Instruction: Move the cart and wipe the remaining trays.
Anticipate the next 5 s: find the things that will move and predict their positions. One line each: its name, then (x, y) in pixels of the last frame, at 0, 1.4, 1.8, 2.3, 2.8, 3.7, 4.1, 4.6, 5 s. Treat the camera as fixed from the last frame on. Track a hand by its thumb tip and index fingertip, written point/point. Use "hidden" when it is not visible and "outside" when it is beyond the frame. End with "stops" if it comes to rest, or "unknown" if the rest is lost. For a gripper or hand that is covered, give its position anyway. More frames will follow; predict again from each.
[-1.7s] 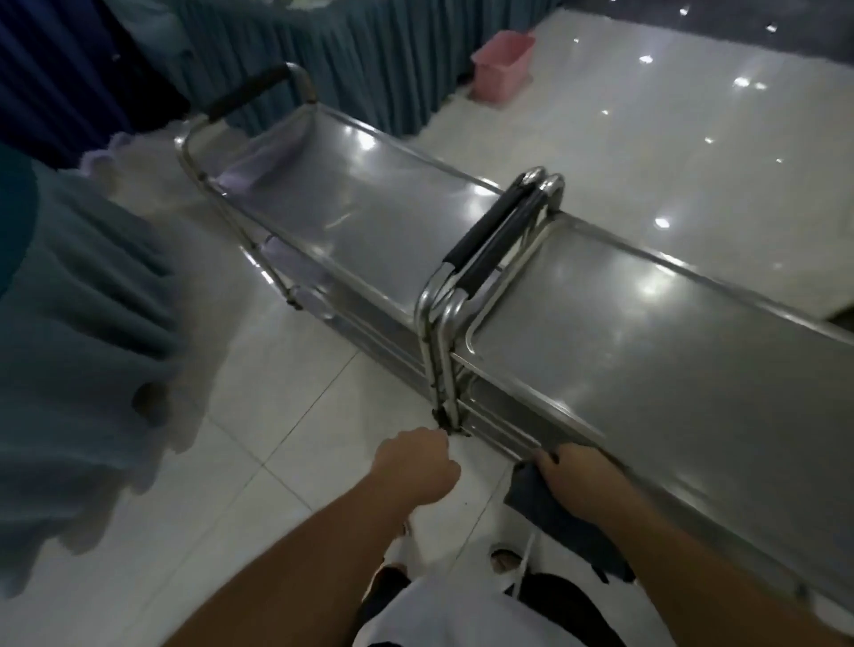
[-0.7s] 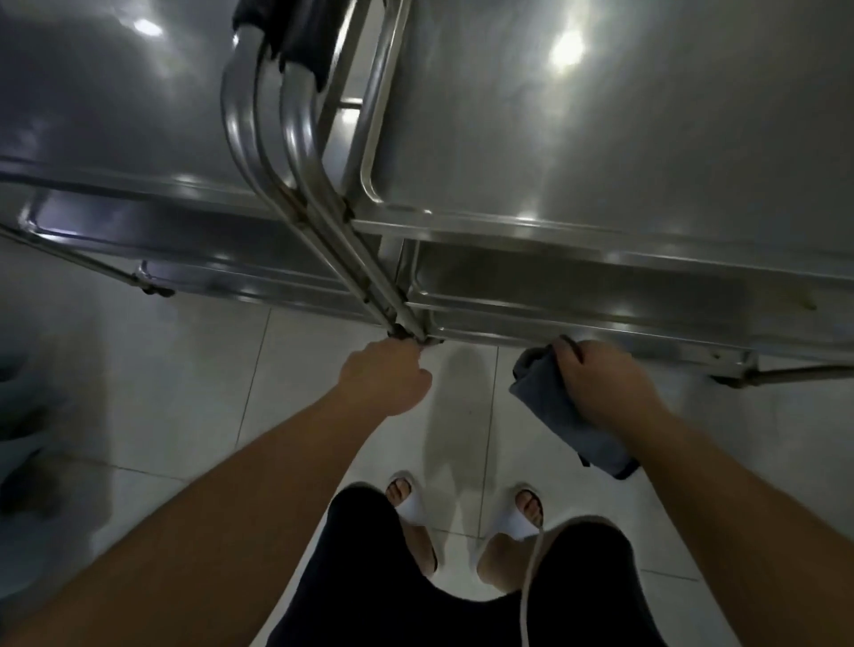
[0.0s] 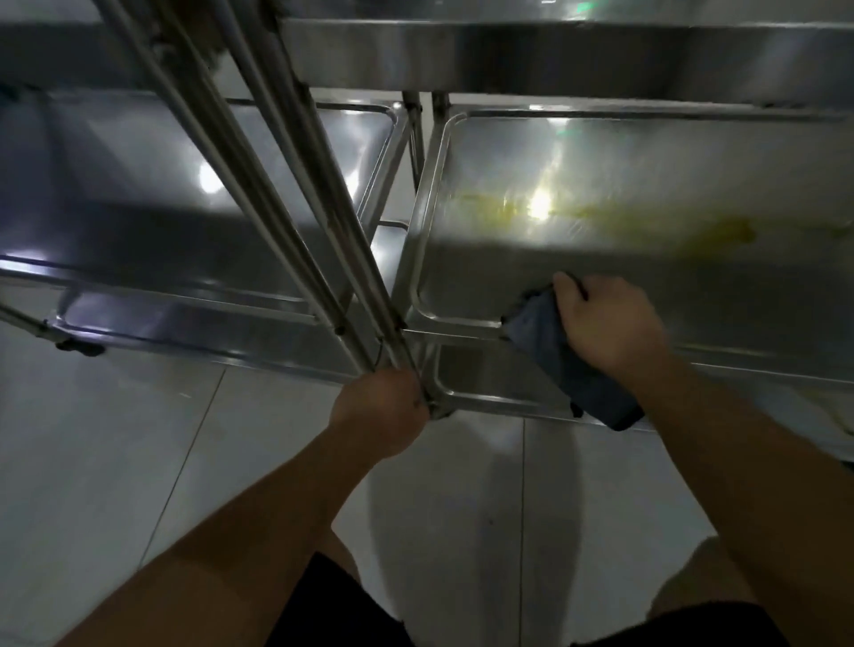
dark gray cleaning cloth: (566, 351) (465, 218) (610, 207) (548, 222) (681, 261) (749, 312) (553, 290) (537, 279) (739, 303)
left hand: (417, 398)/(414, 398) (376, 219)/(370, 250) (375, 221)/(369, 251) (374, 222)/(366, 260) (371, 222)/(364, 252) (375, 226)/(376, 252) (374, 224)/(374, 248) (377, 227)/(373, 256) (383, 223)/(382, 242)
right hand: (562, 274)/(575, 319) (415, 203)/(421, 179) (572, 183)/(601, 167) (497, 207)/(508, 181) (617, 235)/(643, 213) (673, 294)/(687, 261) (494, 276)/(507, 240) (482, 272)/(483, 238) (671, 288)/(677, 251)

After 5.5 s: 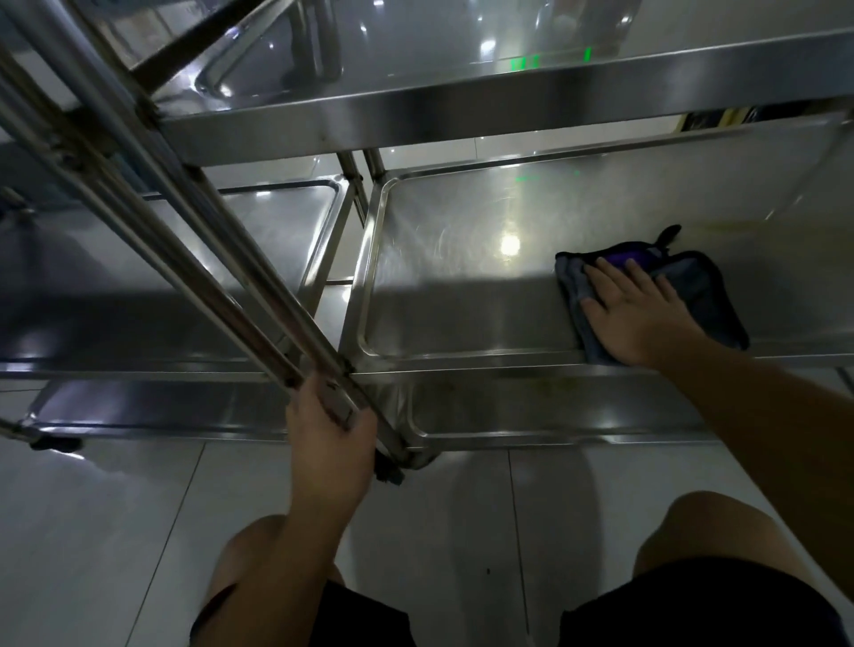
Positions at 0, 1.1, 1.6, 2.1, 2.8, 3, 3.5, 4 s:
dark gray cleaning cloth: (650, 303) (650, 302) outside (846, 241) (792, 214) (728, 217) (684, 223) outside
left hand: (369, 405)/(352, 369) (563, 297)/(544, 272) (557, 300)/(541, 270) (564, 302)/(545, 269) (568, 304)/(548, 268) (572, 305)/(547, 266) (565, 310)/(541, 272) (557, 310)/(538, 272)
right hand: (584, 295)/(590, 265) (596, 293)/(591, 262) outside (772, 222)/(781, 200) (731, 198)/(753, 182) (667, 201)/(681, 184) (636, 217)/(633, 196) outside

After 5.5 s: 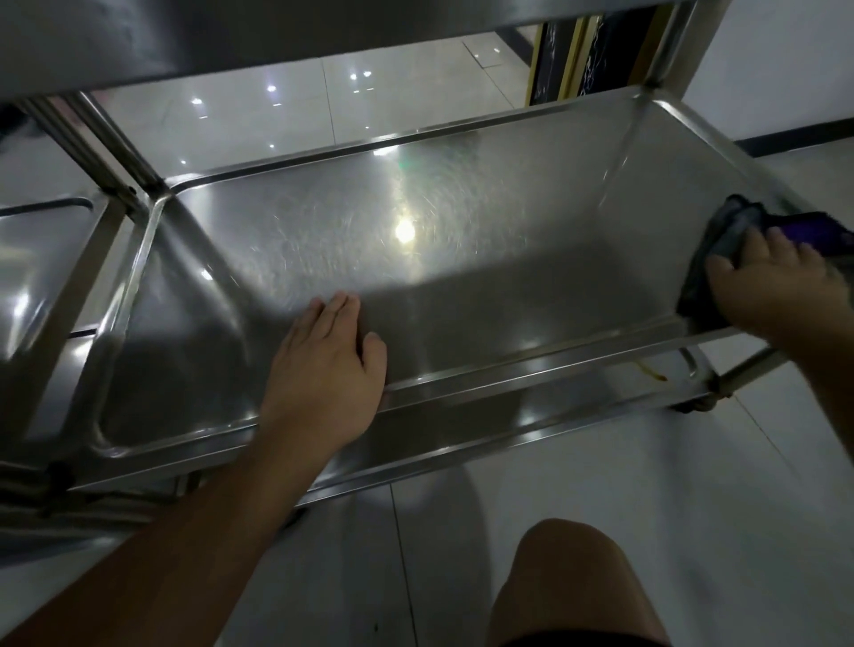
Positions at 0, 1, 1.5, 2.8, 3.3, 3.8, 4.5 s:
dark gray cleaning cloth: (761, 263) (749, 302) (523, 368) (446, 500) (395, 454) (346, 464) (285, 473)
left hand: (370, 330)/(349, 294) (372, 333)/(350, 293) (372, 333)/(352, 293) (337, 522)/(343, 500) (301, 524)/(300, 507) (260, 551)/(259, 547) (213, 493)/(207, 486)
right hand: (711, 249)/(752, 230) (743, 289)/(768, 310) (474, 353)/(500, 355) (403, 455)/(425, 470) (362, 417)/(374, 420) (332, 410)/(340, 434) (232, 481)/(235, 471)

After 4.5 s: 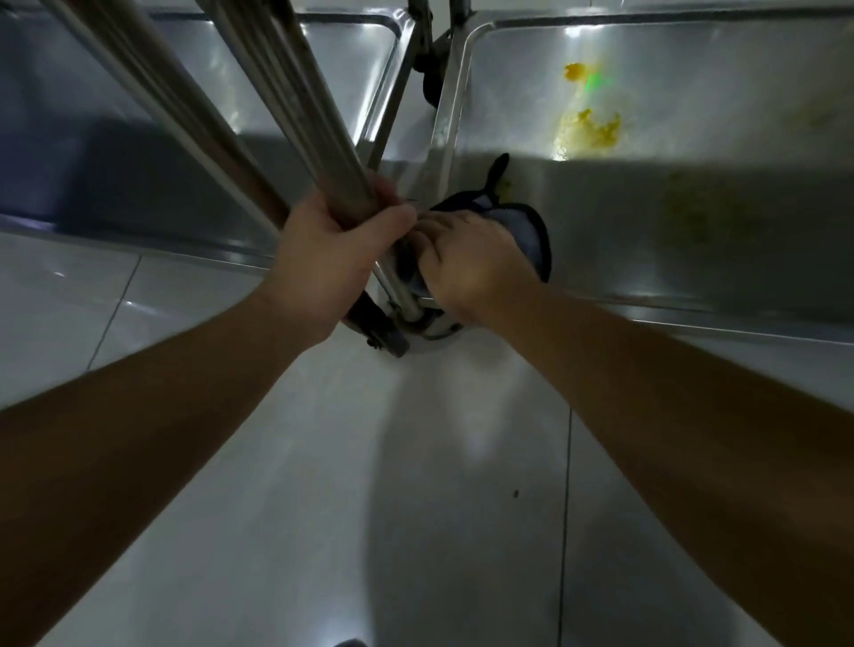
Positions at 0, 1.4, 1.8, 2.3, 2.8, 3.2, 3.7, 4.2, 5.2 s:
dark gray cleaning cloth: (483, 253) (496, 191) (849, 242) (487, 246) (799, 272) (778, 267) (591, 228) outside outside
left hand: (408, 218)/(395, 212) (400, 215)/(396, 229) (399, 209)/(396, 234) (399, 213)/(391, 232) (395, 213)/(392, 230) (393, 218)/(390, 236) (394, 219)/(389, 233) (399, 221)/(400, 237) (775, 315)/(768, 285)
right hand: (417, 230)/(413, 228) (446, 186)/(456, 141) (810, 202)/(851, 179) (425, 252)/(449, 201) (726, 260)/(744, 222) (708, 236)/(741, 203) (539, 231)/(536, 194) (828, 274)/(835, 228) (836, 275)/(840, 222)

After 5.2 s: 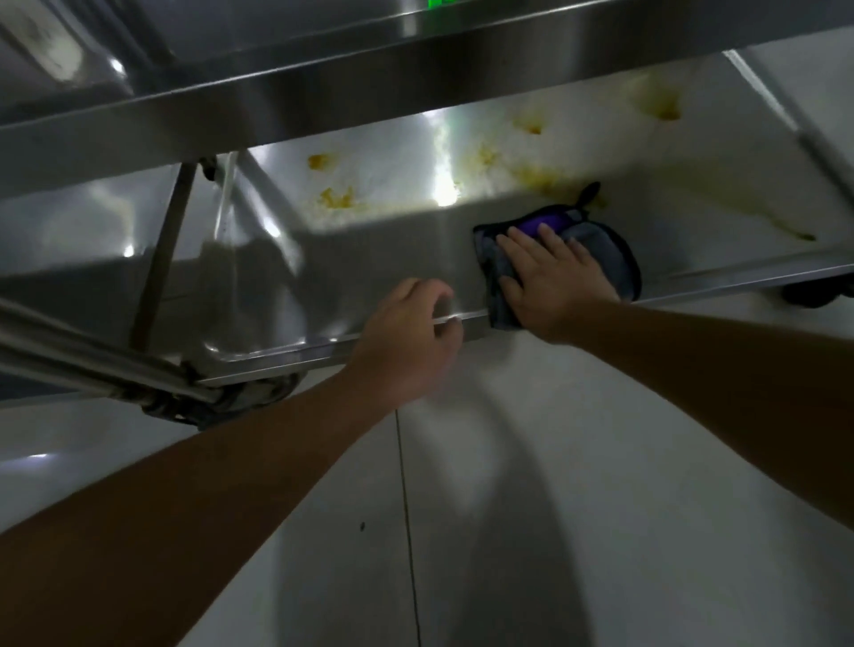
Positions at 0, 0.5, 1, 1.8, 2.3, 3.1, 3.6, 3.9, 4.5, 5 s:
dark gray cleaning cloth: (555, 264) (554, 266) (769, 229) (574, 203) (772, 223) (828, 252) (621, 291) (813, 224) (611, 286) (593, 306)
left hand: (450, 317)/(448, 295) (475, 274)/(463, 239) (487, 272)/(466, 235) (484, 268)/(462, 239) (479, 272)/(458, 240) (478, 270)/(459, 241) (481, 270)/(462, 241) (492, 273)/(465, 238) (488, 277)/(463, 241) (482, 303)/(463, 267)
right hand: (503, 272)/(504, 232) (505, 274)/(503, 232) (713, 234)/(717, 193) (535, 207)/(527, 181) (706, 206)/(734, 177) (809, 225)/(825, 255) (585, 306)/(583, 275) (769, 205)/(793, 177) (551, 306)/(568, 260) (528, 303)/(551, 293)

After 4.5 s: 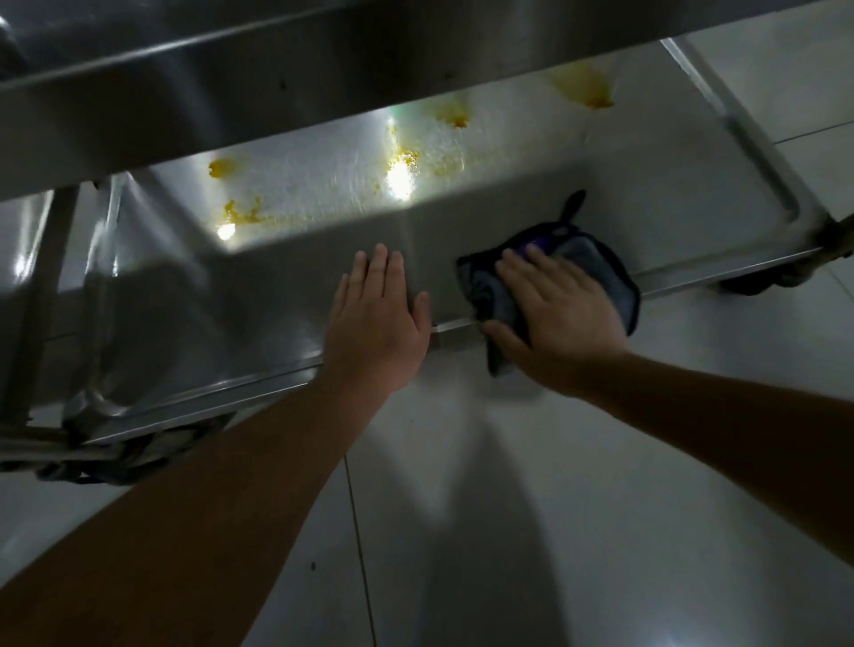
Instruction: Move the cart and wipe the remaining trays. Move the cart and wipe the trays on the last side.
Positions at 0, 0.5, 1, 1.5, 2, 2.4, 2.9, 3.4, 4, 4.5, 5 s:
dark gray cleaning cloth: (548, 291) (530, 315) (481, 378) outside hidden hidden hidden hidden hidden hidden hidden
left hand: (418, 290)/(389, 251) (412, 321)/(391, 280) (361, 339)/(349, 309) (227, 628)/(231, 537) unknown
right hand: (487, 318)/(504, 263) (461, 318)/(487, 302) (388, 375)/(429, 358) (365, 634)/(471, 632) unknown

